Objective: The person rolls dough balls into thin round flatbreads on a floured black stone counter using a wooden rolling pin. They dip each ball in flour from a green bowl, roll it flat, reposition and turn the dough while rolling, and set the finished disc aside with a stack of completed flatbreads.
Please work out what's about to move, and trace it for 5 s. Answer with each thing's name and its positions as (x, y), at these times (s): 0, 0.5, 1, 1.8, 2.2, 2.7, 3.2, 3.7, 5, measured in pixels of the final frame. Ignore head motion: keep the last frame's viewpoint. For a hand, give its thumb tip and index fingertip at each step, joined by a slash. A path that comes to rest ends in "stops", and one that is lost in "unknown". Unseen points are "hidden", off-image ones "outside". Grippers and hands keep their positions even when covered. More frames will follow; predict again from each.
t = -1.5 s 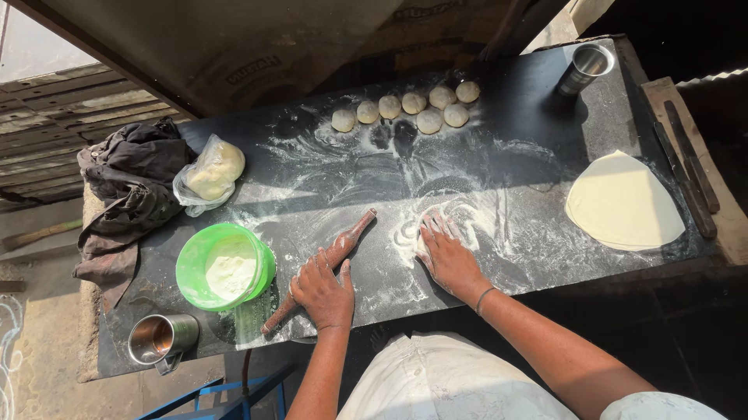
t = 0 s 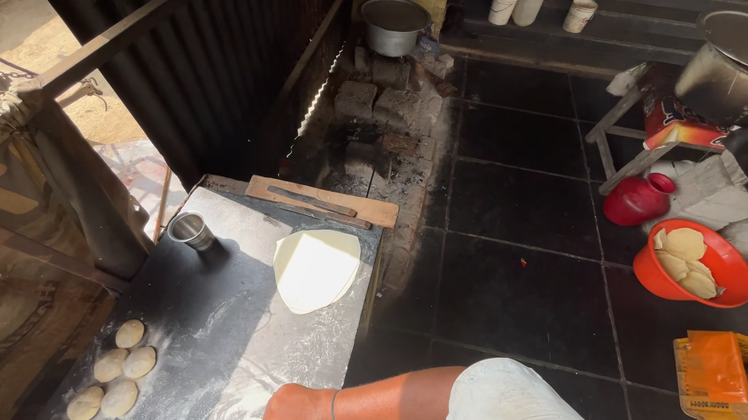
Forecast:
wooden rolling pin: hidden hidden outside outside outside (278, 338) (278, 320) (278, 328) outside
flattened piece of dough: hidden hidden outside outside outside outside (250, 392) outside outside
right hand: outside outside outside (210, 387)/(237, 375) (242, 415)/(256, 396) (306, 324)/(314, 349) (310, 319)/(311, 339) (308, 320)/(312, 339) (159, 384)/(184, 366)

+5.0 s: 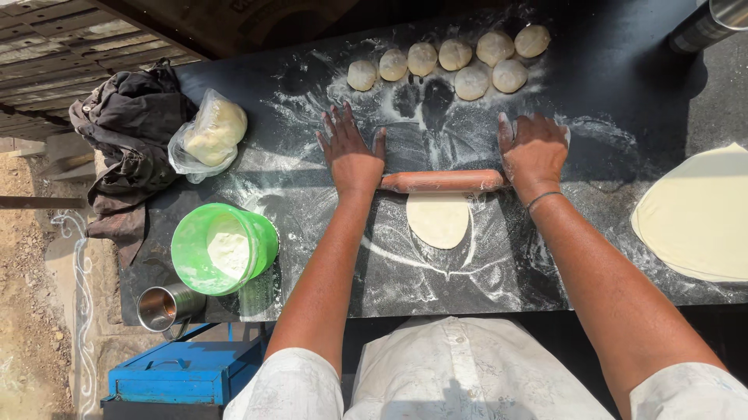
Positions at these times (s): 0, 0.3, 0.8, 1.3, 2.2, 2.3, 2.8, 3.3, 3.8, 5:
wooden rolling pin: (443, 182) (436, 239) (544, 192) (541, 192) (503, 211) (468, 236) (418, 210) (430, 245) (439, 243) (560, 193)
flattened piece of dough: (438, 215) (438, 215) (446, 219) (334, 186) (439, 239) (437, 244) (439, 222) (439, 222) (439, 222) (451, 153)
left hand: (381, 131)/(343, 105) (376, 216)/(364, 190) (440, 200)/(425, 190) (365, 198)/(357, 188) (483, 250)/(427, 203) (428, 239)/(379, 208) (344, 187)/(307, 164) (366, 232)/(341, 207) (380, 242)/(367, 219) (470, 174)/(461, 158)
right hand: (499, 111)/(517, 120) (466, 257)/(498, 238) (551, 241)/(586, 251) (548, 241)/(582, 254) (563, 229)/(568, 255) (535, 241)/(542, 266) (466, 145)/(498, 111) (484, 206)/(497, 173) (473, 250)/(496, 222) (570, 244)/(595, 256)

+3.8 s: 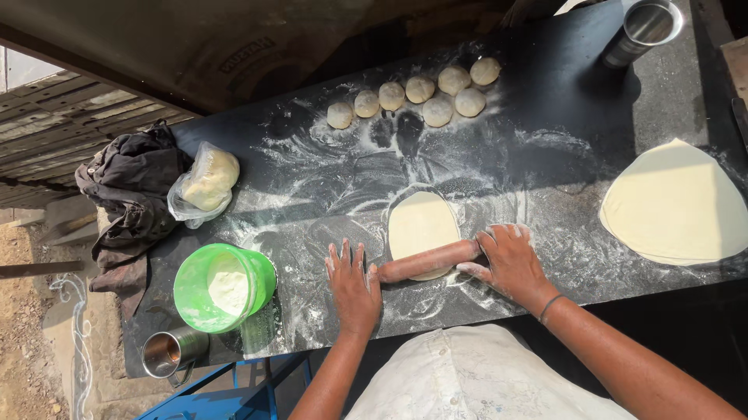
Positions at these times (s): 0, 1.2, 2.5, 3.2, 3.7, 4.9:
wooden rolling pin: (429, 260) (535, 201) (441, 211) (424, 216) (428, 205) (539, 191)
flattened piece of dough: (423, 234) (427, 175) (445, 245) (445, 245) (445, 245) (438, 252)
left hand: (373, 266)/(359, 245) (449, 193)/(439, 179) (383, 164)/(342, 143) (357, 190)/(318, 176) (362, 179)/(325, 168) (418, 231)/(404, 225)
right hand: (462, 263)/(480, 235) (553, 248)/(578, 256) (490, 164)/(520, 135) (464, 166)/(478, 135) (468, 146)/(479, 117) (558, 241)/(585, 253)

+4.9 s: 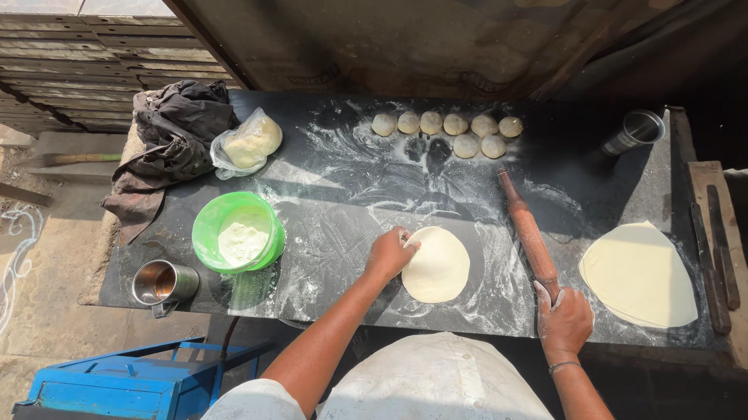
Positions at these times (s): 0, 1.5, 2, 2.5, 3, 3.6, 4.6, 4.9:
wooden rolling pin: (529, 239) (434, 227) (417, 260) (426, 280) (425, 242) (504, 239) (468, 254) (415, 286)
flattened piece of dough: (435, 265) (434, 241) (434, 241) (434, 241) (434, 241) (430, 251) (426, 264) (417, 264)
left hand: (418, 245)/(406, 238) (388, 174)/(355, 150) (347, 234)/(332, 206) (367, 267)/(357, 244) (376, 216)/(359, 194) (418, 222)/(398, 208) (430, 255)/(391, 221) (353, 254)/(344, 222)
right hand: (537, 286)/(557, 303) (490, 197)/(516, 182) (463, 237)/(476, 214) (480, 266)/(484, 243) (463, 229)/(480, 208) (525, 286)/(542, 284) (504, 296)/(518, 286) (462, 297)/(470, 268)

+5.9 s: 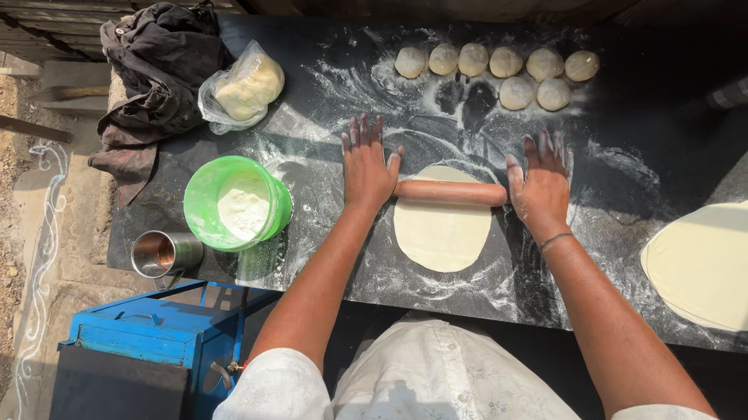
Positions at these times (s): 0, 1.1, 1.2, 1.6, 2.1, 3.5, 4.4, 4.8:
wooden rolling pin: (450, 192) (438, 271) (431, 272) (447, 200) (456, 197) (444, 239) (463, 207) (462, 251)
left hand: (399, 148)/(373, 118) (380, 232)/(355, 201) (367, 230)/(358, 198) (392, 146)/(362, 114) (406, 147)/(381, 118) (391, 179)/(375, 147) (418, 160)/(402, 128) (406, 222)/(398, 195)
right hand: (510, 161)/(529, 138) (492, 299)/(504, 277) (483, 294)/(498, 265) (509, 172)/(528, 153) (524, 169)/(539, 153) (503, 247)/(524, 222) (521, 193)/(538, 171) (513, 294)/(526, 272)

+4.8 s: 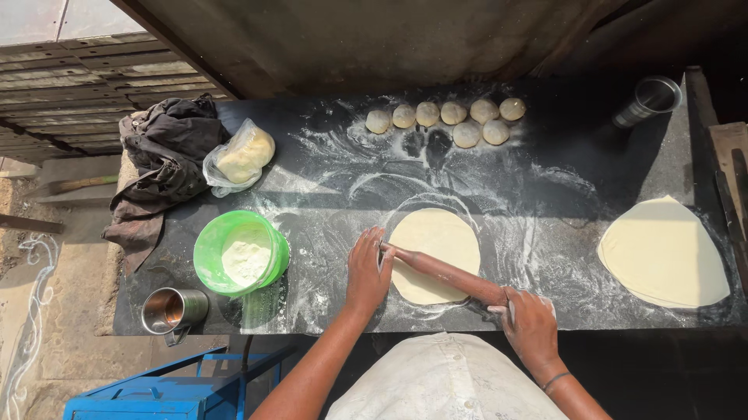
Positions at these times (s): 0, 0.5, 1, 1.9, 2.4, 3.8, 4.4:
wooden rolling pin: (448, 275) (522, 211) (524, 209) (523, 207) (522, 203) (463, 217) (364, 244)
flattened piece of dough: (434, 255) (437, 255) (436, 270) (428, 279) (412, 278) (448, 267) (448, 267)
left hand: (393, 255)/(383, 232) (443, 221)/(437, 209) (435, 270)/(438, 265) (468, 271)/(477, 259) (387, 263)/(389, 256) (458, 243)/(452, 210) (356, 269)/(342, 247)
right hand: (502, 310)/(509, 288) (543, 252)/(561, 247) (543, 254)/(563, 250) (543, 254)/(565, 251) (546, 254)/(568, 253) (508, 251)/(517, 225) (411, 247)/(398, 231)

